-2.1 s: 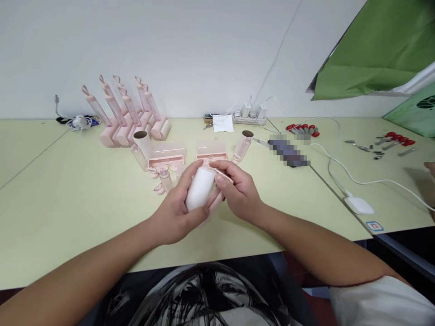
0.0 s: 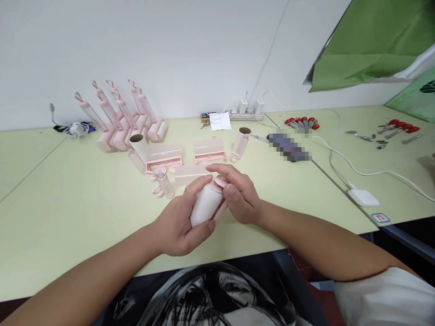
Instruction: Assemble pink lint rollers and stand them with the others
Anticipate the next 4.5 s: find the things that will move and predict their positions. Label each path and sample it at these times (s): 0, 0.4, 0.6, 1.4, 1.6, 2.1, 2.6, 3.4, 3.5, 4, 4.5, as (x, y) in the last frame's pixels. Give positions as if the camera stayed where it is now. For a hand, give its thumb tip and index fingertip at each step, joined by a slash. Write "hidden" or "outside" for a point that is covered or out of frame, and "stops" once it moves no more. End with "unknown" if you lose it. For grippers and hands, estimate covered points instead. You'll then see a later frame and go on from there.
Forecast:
white adhesive roll: (206, 204) (207, 204) (204, 202) (219, 190) (230, 173) (229, 171) (226, 178) (221, 182) (220, 182) (217, 183) (220, 181)
pink roller frame: (222, 199) (222, 201) (221, 198) (203, 190) (215, 173) (217, 173) (213, 181) (207, 186) stops
translucent pink handle: (165, 183) (165, 183) (165, 183) (165, 183) (165, 183) (178, 182) (195, 193) stops
left hand: (210, 225)/(214, 177) (210, 224)/(216, 178) (210, 222)/(202, 171) (183, 187)/(186, 191) (156, 170)/(158, 164) (185, 193)/(185, 189) (200, 201)/(203, 196) (201, 199)/(202, 203) (201, 199)/(201, 204) (202, 200)/(194, 208) (201, 200)/(198, 201)
right hand: (225, 188)/(206, 169) (223, 190)/(206, 168) (223, 196)/(209, 164) (208, 206)/(197, 189) (215, 181)/(211, 173) (220, 175)/(213, 170) (216, 184)/(212, 176) (208, 194)/(208, 174) (207, 195)/(206, 173) (203, 198)/(205, 175) (207, 195)/(209, 168)

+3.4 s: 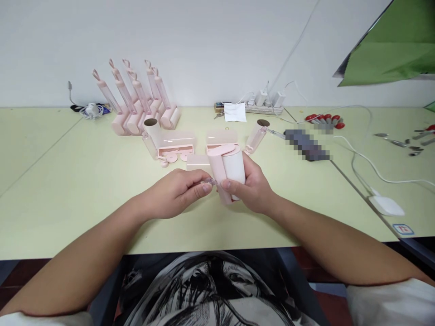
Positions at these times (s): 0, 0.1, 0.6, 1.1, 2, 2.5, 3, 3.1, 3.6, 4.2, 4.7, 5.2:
white adhesive roll: (235, 172) (234, 172) (230, 173) (235, 171) (253, 213) (265, 219) (259, 219) (260, 219) (262, 182) (262, 179) (267, 181) (270, 183)
pink roller frame: (220, 175) (219, 175) (215, 176) (217, 173) (248, 195) (270, 212) (258, 180) (258, 181) (257, 179) (249, 174) (253, 175) (256, 176)
translucent pink handle: (209, 183) (208, 183) (206, 184) (207, 181) (219, 175) (240, 179) (224, 190) (224, 190) (223, 189) (223, 194) stops
pink handle cap with loop: hidden hidden hidden hidden hidden (189, 180) (212, 187) (211, 186) (212, 187) (214, 194) (217, 196) (217, 196)
left hand: (212, 187)/(212, 192) (213, 188)/(211, 193) (213, 189)/(204, 196) (213, 188)/(208, 190) (183, 152)/(181, 155) (193, 181)/(186, 185) (208, 187)/(205, 188) (207, 186)/(204, 188) (211, 188)/(206, 189) (216, 200)/(202, 206) (219, 200)/(208, 207) (220, 200)/(213, 206)
right hand: (221, 183)/(222, 164) (220, 183)/(220, 162) (215, 187)/(218, 164) (220, 183)/(223, 158) (236, 161)/(214, 174) (229, 200)/(235, 196) (219, 197)/(227, 199) (218, 197)/(228, 198) (217, 196)/(226, 197) stops

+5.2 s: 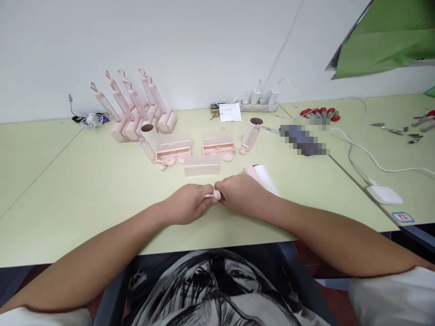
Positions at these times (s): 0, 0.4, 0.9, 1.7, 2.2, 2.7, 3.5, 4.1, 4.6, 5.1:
white adhesive roll: (266, 179) (268, 179) (253, 175) (213, 163) (212, 163) (209, 165) (208, 169) (202, 177) (213, 186) (214, 182)
pink roller frame: (253, 174) (255, 174) (248, 171) (227, 162) (225, 162) (220, 164) (215, 167) (209, 171) (210, 181) (210, 176)
translucent pink handle: (223, 196) (224, 197) (231, 188) (259, 154) (254, 156) (247, 159) (242, 164) (235, 160) (227, 164) (212, 159)
pink handle cap with loop: (215, 195) (216, 196) (249, 157) (306, 143) (296, 146) (283, 152) (273, 158) (263, 151) (239, 148) (215, 137)
translucent roller cover: (202, 166) (202, 166) (206, 165) (198, 164) (199, 165) (200, 167) (202, 170) (197, 181) (215, 190) (215, 184)
left hand: (217, 199)/(211, 205) (219, 200)/(214, 204) (204, 176)/(205, 158) (202, 166)/(203, 155) (203, 168)/(205, 156) (205, 169)/(205, 154) (207, 172)/(208, 157) (198, 161)/(208, 171) (205, 169)/(207, 185) (213, 187)/(208, 170)
right hand: (218, 196)/(222, 196) (218, 196)/(222, 196) (229, 158)/(239, 169) (275, 147)/(254, 153) (261, 148)/(248, 155) (250, 153)/(241, 159) (236, 161)/(230, 166) (224, 166)/(224, 152) (219, 169)/(220, 155) (215, 154)/(219, 141)

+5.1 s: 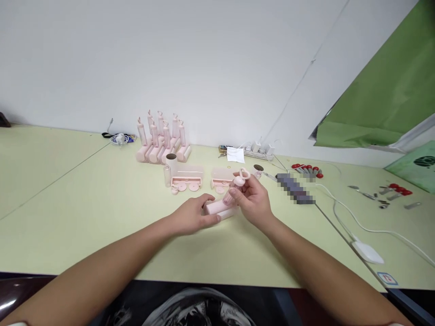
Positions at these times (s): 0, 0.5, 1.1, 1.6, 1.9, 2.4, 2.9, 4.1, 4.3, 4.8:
white adhesive roll: (224, 213) (226, 154) (209, 144) stops
pink roller frame: (221, 206) (226, 146) (209, 139) stops
translucent pink handle: (232, 193) (234, 128) (212, 130) stops
pink handle cap with loop: (240, 178) (245, 109) (218, 119) (214, 124) stops
translucent roller cover: (225, 215) (225, 156) (208, 145) stops
white adhesive roll: (256, 173) (256, 173) (256, 173) (256, 173) (256, 173) (256, 173) (254, 175) (212, 190) (214, 192) (217, 201)
left hand: (221, 217)/(215, 201) (218, 226)/(215, 206) (216, 234)/(217, 224) (216, 236)/(217, 226) (217, 234)/(218, 223) (216, 233)/(216, 221) (215, 231)/(216, 220) (217, 200)/(209, 197) (218, 203)/(209, 200) (218, 213)/(211, 207)
right hand: (230, 188)/(232, 179) (235, 115)/(241, 112) (215, 123)/(216, 123) (212, 129)/(213, 127) (214, 135)/(219, 123) (227, 135)/(227, 128) (246, 170)/(252, 170) (234, 199)/(228, 193) (233, 204)/(228, 197) (232, 189)/(236, 189)

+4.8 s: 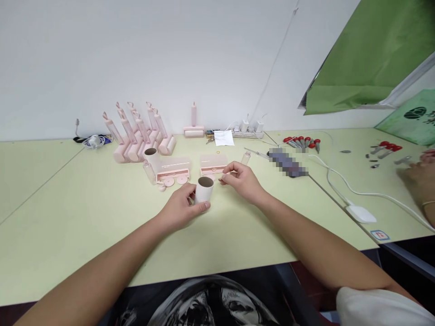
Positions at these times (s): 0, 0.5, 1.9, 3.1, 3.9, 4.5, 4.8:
white adhesive roll: (203, 193) (205, 197) (202, 192) (196, 195) (196, 185) stops
round pink end cap: (223, 177) (213, 183) (205, 176) (198, 214) hidden hidden hidden
left hand: (209, 203)/(202, 198) (212, 209)/(204, 202) (212, 201)/(202, 197) (205, 194)/(191, 169) (193, 181)/(183, 176) (196, 186)/(191, 182) (194, 185)/(190, 180)
right hand: (221, 176)/(225, 175) (215, 191)/(221, 188) (208, 205)/(205, 168) (215, 194)/(209, 178) (215, 186)/(215, 180) (215, 183)/(223, 184) (215, 185)/(221, 184)

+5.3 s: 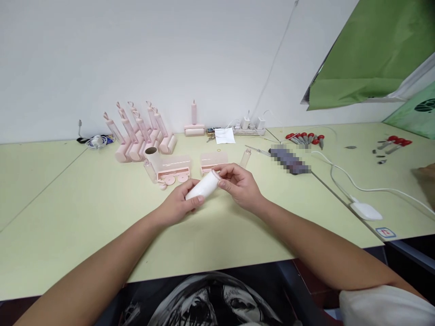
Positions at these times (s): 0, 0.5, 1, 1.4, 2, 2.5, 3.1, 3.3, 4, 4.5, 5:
white adhesive roll: (203, 188) (204, 189) (200, 191) (196, 187) (195, 186) (190, 181) (193, 184) (196, 188) (202, 194) stops
round pink end cap: hidden hidden (208, 172) (199, 167) (197, 166) hidden hidden hidden hidden hidden hidden
round pink end cap: (215, 176) (214, 175) hidden hidden hidden hidden hidden hidden (195, 212) (193, 212) (190, 211)
pink roller frame: (214, 168) (214, 168) (214, 168) (214, 168) (215, 169) (211, 183) (208, 203) (208, 204) (207, 213) stops
left hand: (206, 198)/(205, 190) (209, 202)/(208, 189) (207, 199)/(207, 187) (203, 192)/(200, 176) (203, 191)/(199, 179) (198, 182)/(193, 175) (196, 181)/(193, 188) (200, 184)/(196, 191) (205, 191)/(198, 202) (207, 194)/(199, 205) (203, 191)/(199, 203)
right hand: (218, 183)/(220, 178) (225, 180)/(242, 143) (214, 195)/(207, 166) (222, 176)/(221, 158) (224, 181)/(225, 178) (228, 178)/(226, 181) (220, 186)/(216, 190) (220, 189)/(212, 187) (217, 196)/(217, 197) (214, 195)/(218, 196) (213, 191)/(217, 195)

